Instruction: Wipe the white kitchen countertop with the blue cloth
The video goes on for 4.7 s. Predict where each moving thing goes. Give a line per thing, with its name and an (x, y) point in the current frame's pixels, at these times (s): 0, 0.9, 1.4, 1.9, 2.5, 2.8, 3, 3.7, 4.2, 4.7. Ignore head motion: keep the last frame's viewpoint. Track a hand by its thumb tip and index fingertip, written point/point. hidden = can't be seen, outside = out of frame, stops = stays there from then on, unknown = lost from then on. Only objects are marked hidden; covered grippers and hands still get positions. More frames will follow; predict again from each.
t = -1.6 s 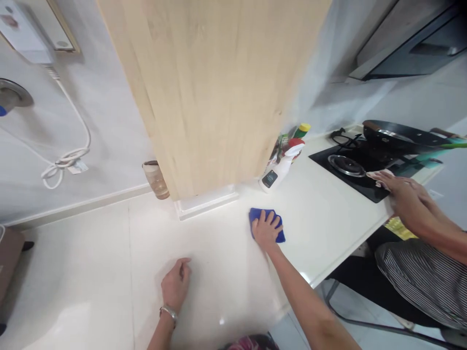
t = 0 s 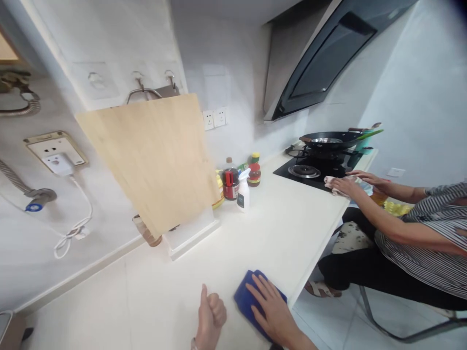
blue cloth: (259, 302) (280, 243) (218, 256) (219, 296) (246, 300) (267, 278) (278, 265) (289, 244) stops
right hand: (255, 306)/(247, 285) (270, 241)/(275, 232) (210, 260)/(212, 246) (217, 311)/(208, 288) (238, 311)/(230, 286) (261, 279)/(257, 262) (270, 266)/(268, 252) (280, 243)/(281, 232) stops

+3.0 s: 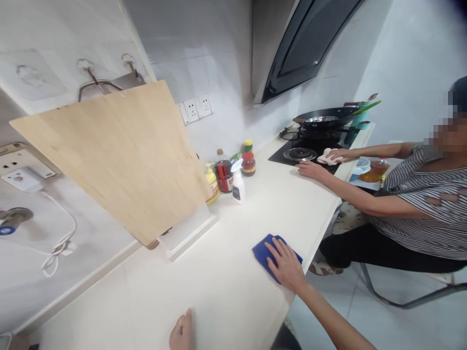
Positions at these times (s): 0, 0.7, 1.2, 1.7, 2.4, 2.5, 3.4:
blue cloth: (277, 258) (286, 234) (285, 234) (285, 236) (286, 234) (287, 234) (294, 252)
left hand: (189, 310)/(181, 335) (201, 311)/(200, 331) (202, 309)/(197, 328) (222, 247)/(228, 270) (220, 247)/(227, 247) (220, 249)/(225, 247) (184, 336)/(189, 331)
right hand: (269, 260)/(266, 245) (278, 235)/(278, 223) (278, 237)/(278, 224) (278, 237)/(277, 224) (278, 238)/(276, 222) (278, 238)/(276, 222) (286, 256)/(285, 238)

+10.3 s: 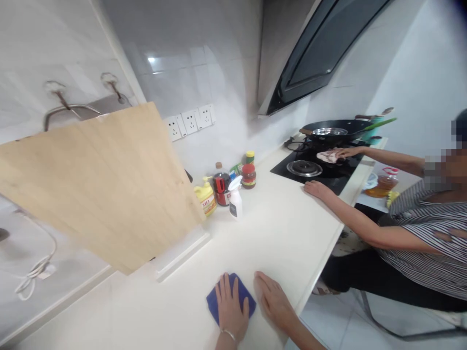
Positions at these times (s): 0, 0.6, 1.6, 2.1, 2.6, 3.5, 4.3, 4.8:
blue cloth: (231, 300) (182, 339) (129, 312) (119, 288) (124, 305) outside outside outside
left hand: (242, 300)/(236, 279) (192, 336)/(193, 313) (141, 301)/(133, 289) (130, 277)/(123, 270) (135, 296)/(128, 286) outside outside (57, 341)/(56, 329)
right hand: (266, 296)/(254, 279) (266, 297)/(256, 281) (256, 318)/(254, 294) (259, 317)/(257, 293) (255, 314)/(253, 292) (258, 323)/(255, 303) unknown

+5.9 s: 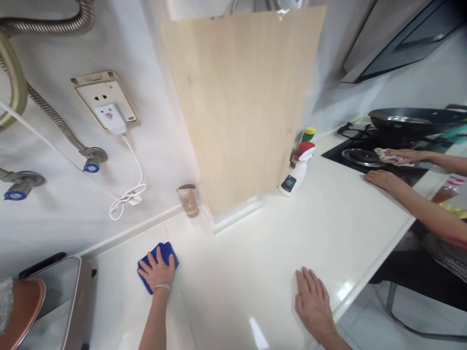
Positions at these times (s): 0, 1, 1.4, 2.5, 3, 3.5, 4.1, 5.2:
blue cloth: (158, 266) (278, 275) (296, 264) hidden (274, 198) (281, 236) (296, 230) (297, 287)
left hand: (170, 256)/(157, 250) (226, 283)/(213, 269) (219, 290)/(204, 281) unknown
right hand: (300, 296)/(298, 272) (277, 284)/(264, 264) (293, 275)/(280, 258) unknown

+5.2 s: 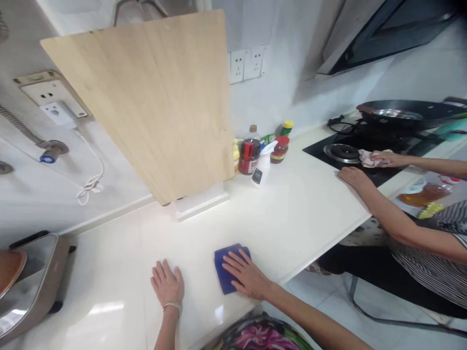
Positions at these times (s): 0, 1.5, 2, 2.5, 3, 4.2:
blue cloth: (233, 268) (252, 239) (245, 247) (229, 219) (192, 246) (309, 240)
right hand: (236, 282)/(223, 265) (265, 253)/(260, 254) (236, 245)/(236, 230) (221, 218)/(225, 206) (181, 248)/(185, 231) (298, 238)/(299, 221)

